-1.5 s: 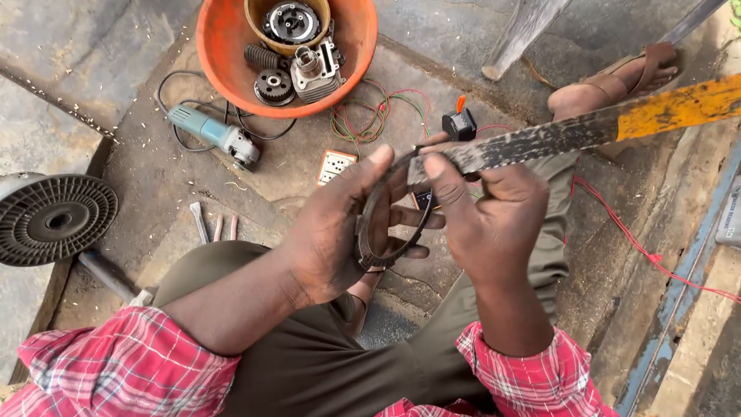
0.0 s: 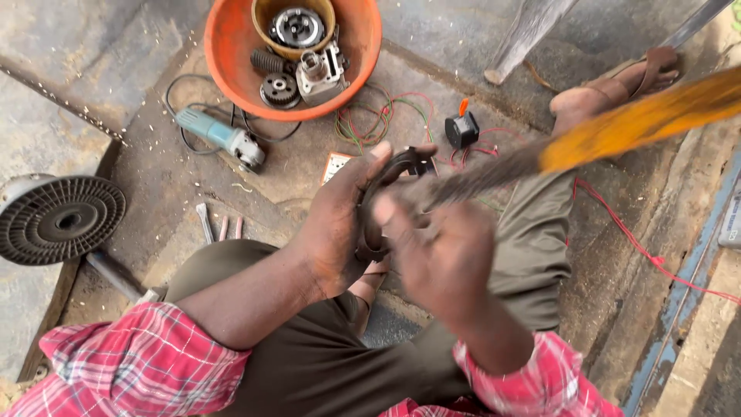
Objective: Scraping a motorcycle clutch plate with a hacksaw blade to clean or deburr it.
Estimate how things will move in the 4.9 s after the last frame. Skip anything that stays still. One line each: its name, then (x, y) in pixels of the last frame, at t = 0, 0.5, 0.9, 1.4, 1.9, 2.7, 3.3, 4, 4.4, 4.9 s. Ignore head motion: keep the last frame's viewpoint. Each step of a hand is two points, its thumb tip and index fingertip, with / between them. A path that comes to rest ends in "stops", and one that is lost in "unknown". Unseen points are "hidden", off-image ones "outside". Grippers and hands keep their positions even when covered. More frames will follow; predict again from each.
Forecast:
dark ring-shaped clutch plate: (391, 197) (390, 200) (388, 204) (385, 210) (389, 208) (391, 204) (393, 206) (395, 208) (367, 171) (324, 150)
yellow and black hacksaw blade: (562, 153) (583, 125) (564, 159) (578, 170) (564, 161) (578, 168) (588, 138) (582, 144) (595, 230) (470, 280)
left hand: (374, 148)/(432, 154) (379, 143)/(422, 158) (381, 148)/(428, 152) (381, 159)/(427, 161) (379, 156)/(430, 160) (376, 168)/(425, 166) (378, 172)/(424, 157) (379, 170)/(422, 176) (318, 124)/(391, 120) (264, 127)/(358, 83)
right hand: (396, 190)/(406, 204) (423, 179)/(434, 206) (409, 180)/(419, 183) (410, 172)/(420, 172) (404, 181)/(408, 189) (417, 177)/(418, 175) (430, 156)/(432, 168) (430, 160)/(426, 172) (463, 205)/(466, 185) (505, 236)/(495, 217)

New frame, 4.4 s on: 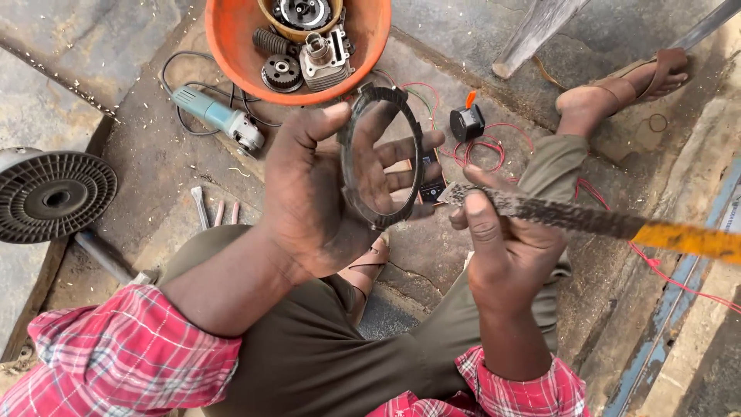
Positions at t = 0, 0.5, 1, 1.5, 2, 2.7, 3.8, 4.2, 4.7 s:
dark ring-shaped clutch plate: (381, 156) (341, 131) (314, 114) (354, 156) (351, 186) (342, 169) (375, 201) (383, 209) (386, 212)
yellow and black hacksaw blade: (614, 226) (475, 273) (414, 248) (382, 245) (385, 278) (388, 284) (401, 286) stops
left hand: (334, 104)/(408, 104) (281, 102)/(378, 62) (203, 66)/(355, 38) (299, 107)/(394, 71) (328, 155)/(364, 99) (302, 133)/(368, 77) (367, 139)/(431, 121) (383, 148)/(450, 139) (388, 154)/(450, 143)
right hand: (477, 196)/(480, 175) (513, 230)/(504, 211) (408, 269)/(413, 230) (386, 270)/(386, 222) (367, 285)/(371, 235) (356, 276)/(359, 225) (367, 275)/(370, 229) (364, 284)/(370, 233) (367, 280)/(369, 240)

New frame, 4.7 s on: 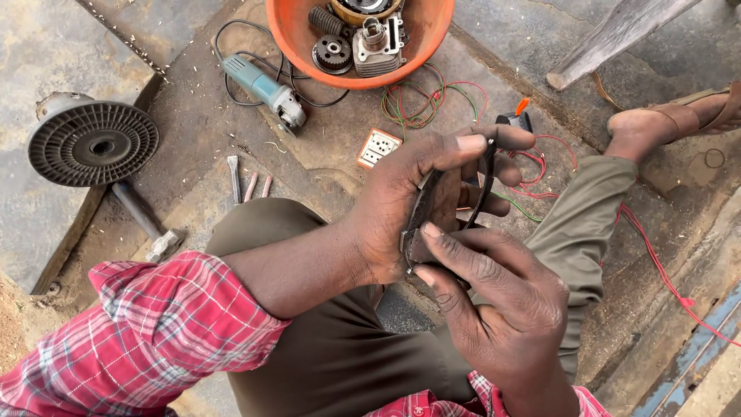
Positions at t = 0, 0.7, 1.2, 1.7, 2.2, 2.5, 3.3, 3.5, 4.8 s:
dark ring-shaped clutch plate: (449, 203) (447, 207) (443, 203) (456, 217) (458, 218) (455, 211) (443, 204) (440, 201) (459, 212)
yellow and black hacksaw blade: (457, 276) (464, 280) (463, 278) (465, 287) (472, 301) (470, 297) (606, 339) (606, 335) (465, 291)
left hand: (467, 143)/(526, 141) (472, 149)/(519, 163) (465, 146)/(510, 156) (479, 157)/(548, 170) (484, 164)/(553, 177) (471, 158)/(549, 150) (475, 154)/(516, 109) (456, 143)/(502, 102) (485, 166)/(542, 130)
right hand: (418, 269)/(431, 228) (421, 264)/(431, 227) (415, 264)/(429, 223) (429, 281)/(450, 238) (425, 283)/(446, 239) (424, 277)/(446, 235) (437, 272)/(445, 245) (438, 273)/(438, 244) (432, 273)/(454, 237)

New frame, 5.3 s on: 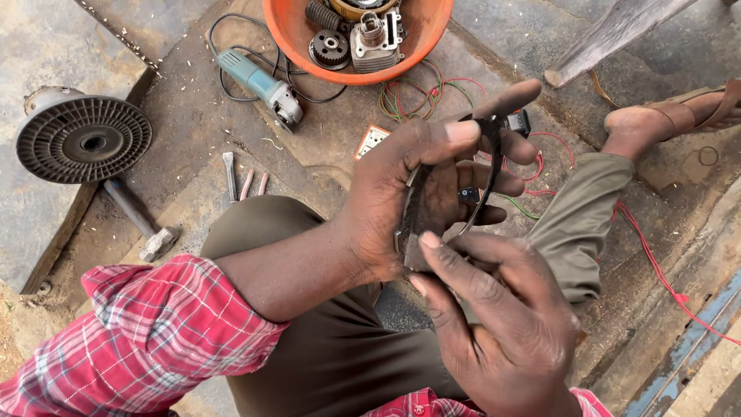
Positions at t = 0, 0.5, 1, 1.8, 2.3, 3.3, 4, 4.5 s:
dark ring-shaped clutch plate: (449, 191) (441, 184) (447, 174) (419, 166) (429, 167) (463, 151) (451, 126) (452, 136)
yellow and black hacksaw blade: (457, 294) (461, 293) (458, 277) (496, 262) (501, 248) (533, 290) (456, 266) (439, 258)
left hand: (456, 133)/(524, 100) (459, 138)/(501, 66) (463, 134)/(500, 54) (403, 120)/(469, 55) (414, 119)/(475, 65) (478, 175)/(487, 102) (468, 158)/(465, 65) (474, 166)/(466, 71)
right hand: (417, 275)/(433, 237) (423, 276)/(442, 239) (414, 268)/(441, 225) (431, 243)/(446, 207) (438, 240)/(454, 206) (427, 236)/(437, 207) (410, 258)/(435, 219) (403, 268)/(418, 232)

